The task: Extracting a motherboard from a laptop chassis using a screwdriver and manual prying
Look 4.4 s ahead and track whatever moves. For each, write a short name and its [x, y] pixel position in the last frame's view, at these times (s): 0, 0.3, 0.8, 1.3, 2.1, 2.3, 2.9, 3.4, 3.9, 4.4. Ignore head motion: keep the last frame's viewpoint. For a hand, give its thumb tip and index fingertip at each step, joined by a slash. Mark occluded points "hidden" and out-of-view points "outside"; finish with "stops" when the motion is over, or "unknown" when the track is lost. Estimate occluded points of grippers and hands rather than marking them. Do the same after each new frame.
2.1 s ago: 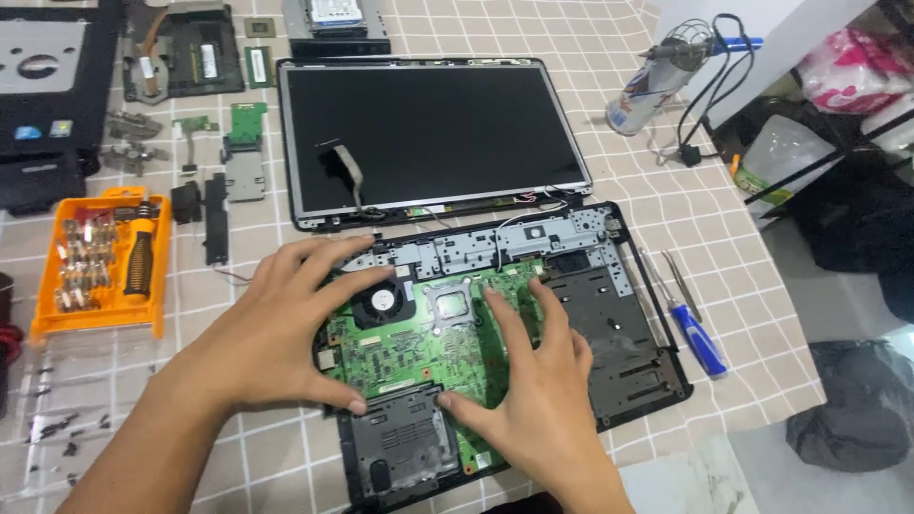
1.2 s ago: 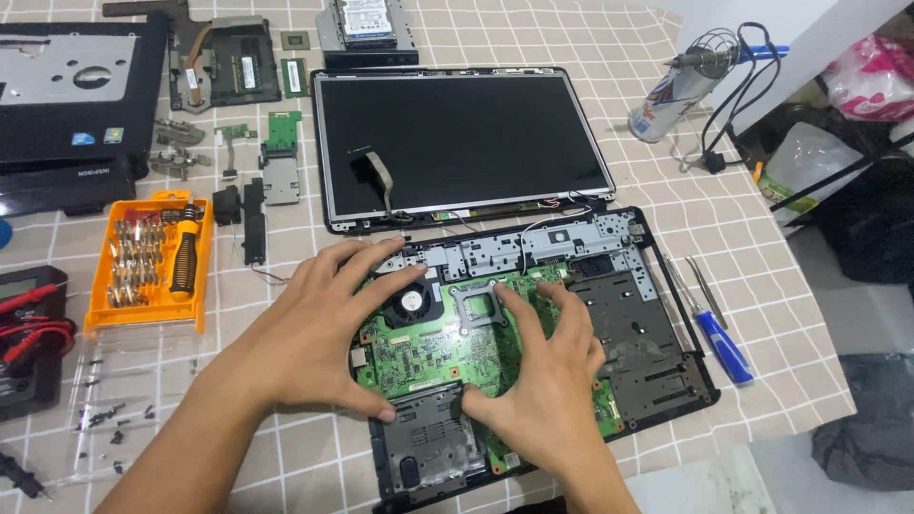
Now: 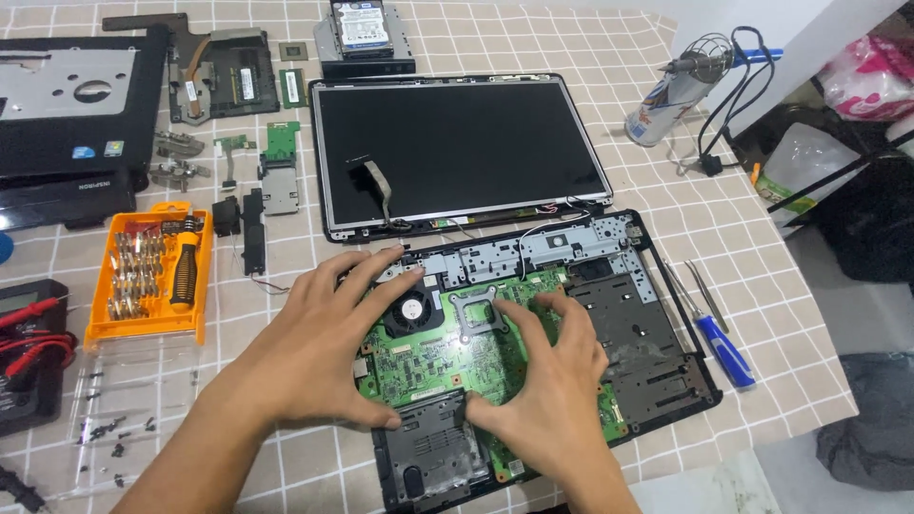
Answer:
left hand: [397, 432]/[418, 271] [397, 425]/[418, 274] [401, 426]/[421, 272] [393, 439]/[410, 275] [344, 320]/[347, 258] [342, 313]/[347, 261] [338, 304]/[345, 261] [341, 309]/[342, 250] [359, 406]/[362, 313] [370, 416]/[373, 310]
right hand: [473, 401]/[494, 306] [474, 401]/[495, 305] [470, 397]/[499, 303] [468, 395]/[499, 299] [388, 430]/[366, 305] [388, 428]/[374, 290] [393, 436]/[377, 313] [390, 432]/[371, 306] [378, 428]/[367, 289] [475, 392]/[536, 287]

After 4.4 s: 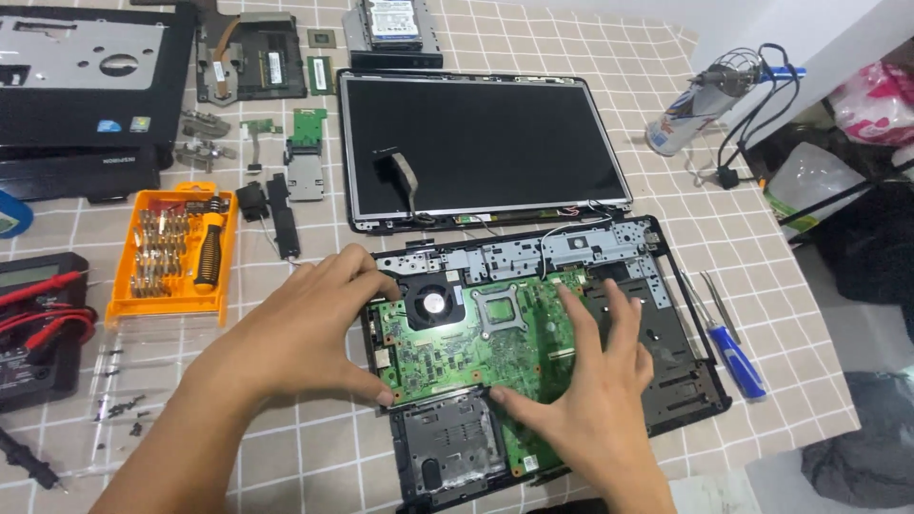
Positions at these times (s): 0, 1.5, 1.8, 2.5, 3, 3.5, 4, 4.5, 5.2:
left hand: [392, 409]/[396, 304] [384, 428]/[403, 293] [383, 427]/[398, 292] [384, 418]/[392, 296] [386, 430]/[393, 294] [395, 429]/[398, 304] [394, 428]/[399, 300] [390, 424]/[401, 300] [391, 427]/[420, 332]
right hand: [494, 391]/[560, 290] [489, 397]/[526, 306] [486, 394]/[529, 306] [596, 419]/[640, 337] [532, 483]/[578, 359] [539, 483]/[568, 361] [546, 481]/[571, 357] [547, 481]/[577, 355] [590, 327]/[592, 294]

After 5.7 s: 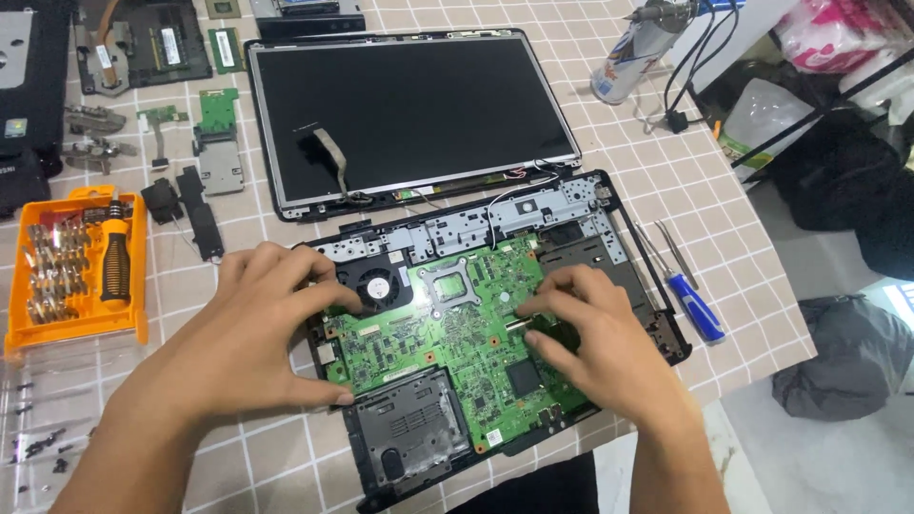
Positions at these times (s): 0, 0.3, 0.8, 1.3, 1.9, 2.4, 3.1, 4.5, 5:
left hand: [350, 408]/[360, 315] [349, 412]/[365, 313] [348, 419]/[364, 296] stops
right hand: [527, 340]/[521, 316] [527, 333]/[527, 323] [493, 241]/[499, 224] [483, 227]/[501, 221] [504, 214]/[495, 191] [506, 216]/[486, 195] [485, 204]/[497, 198] [436, 394]/[491, 280] [658, 325]/[702, 289]

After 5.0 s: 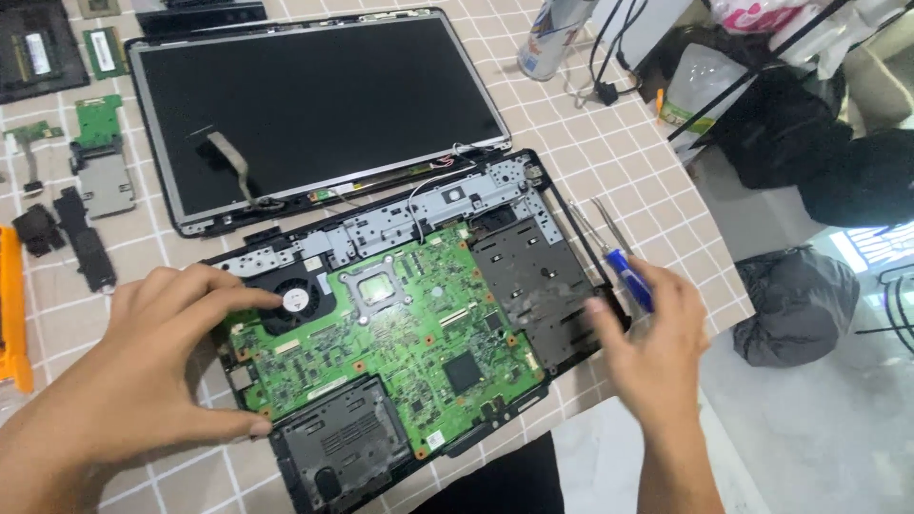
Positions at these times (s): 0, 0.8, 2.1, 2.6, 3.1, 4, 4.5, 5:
blue-handled screwdriver: [628, 274] [646, 254] [560, 260] [561, 255] [555, 248] [531, 230] [539, 212] [538, 211]
left hand: [271, 429]/[280, 308] [280, 388]/[280, 308] [280, 375]/[284, 308] [280, 372]/[284, 308] [280, 363]/[282, 309] [269, 319]/[264, 289] [270, 310]/[264, 292] [268, 307]/[263, 293]
right hand: [590, 301]/[633, 260] [671, 269]/[725, 263] [592, 260]/[638, 246] [593, 254]/[643, 236] [580, 244]/[624, 225] [545, 226]/[560, 195] [579, 212]/[560, 179] [564, 214]/[561, 185]

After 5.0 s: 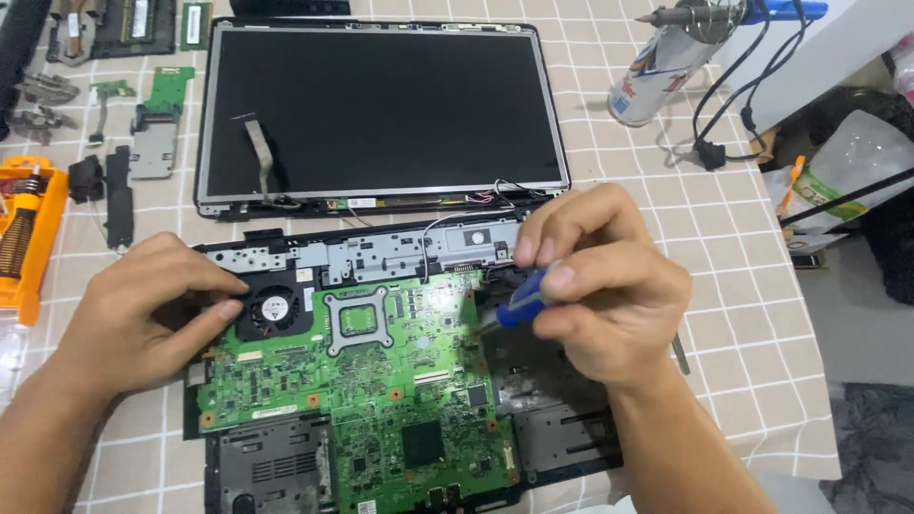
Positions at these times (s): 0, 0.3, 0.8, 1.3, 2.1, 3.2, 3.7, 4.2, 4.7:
blue-handled screwdriver: [518, 306] [517, 308] [506, 302] [513, 295] [513, 303] [525, 286] [525, 289] [526, 281] [541, 273]
right hand: [542, 325]/[552, 283] [582, 297]/[549, 278] [522, 310]/[540, 266] [556, 278]/[563, 241] [549, 340]/[554, 264] [589, 262]/[580, 211] [589, 295]/[564, 231] [593, 248]/[591, 194] [603, 244]/[589, 192]

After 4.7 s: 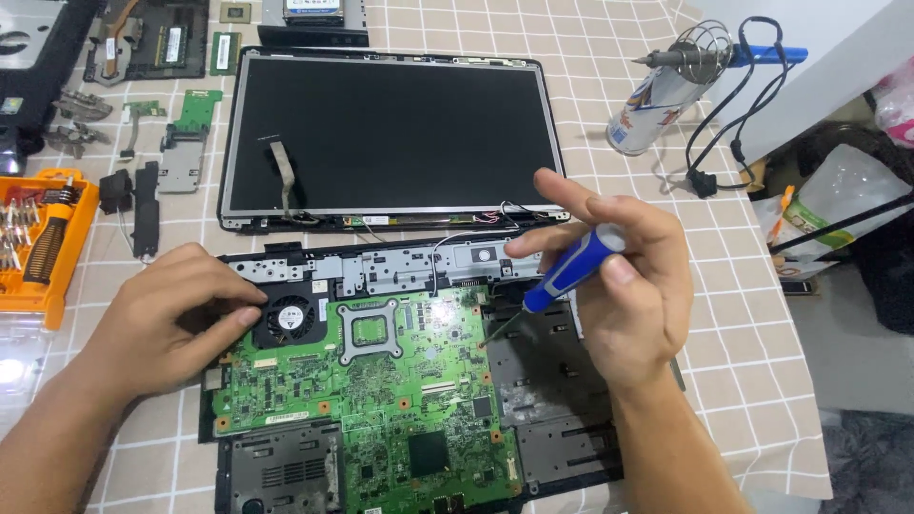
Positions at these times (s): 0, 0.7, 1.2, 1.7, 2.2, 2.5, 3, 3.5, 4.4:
blue-handled screwdriver: [551, 286] [617, 260] [645, 246] [646, 246] [644, 246] [643, 246] [644, 249] [642, 250] [636, 248]
left hand: [257, 316]/[262, 303] [367, 351]/[376, 335] [479, 360]/[477, 348] [483, 354]/[476, 343] [485, 336]/[487, 341] [503, 345]/[497, 332] [501, 361]/[489, 323] [491, 352]/[482, 341] [434, 349]/[436, 339]
right hand: [608, 260]/[595, 214] [699, 199]/[671, 180] [747, 186]/[726, 170] [750, 188]/[726, 172] [744, 187]/[721, 171] [740, 185]/[717, 171] [740, 185]/[714, 171] [737, 185]/[708, 170] [722, 184]/[698, 170]

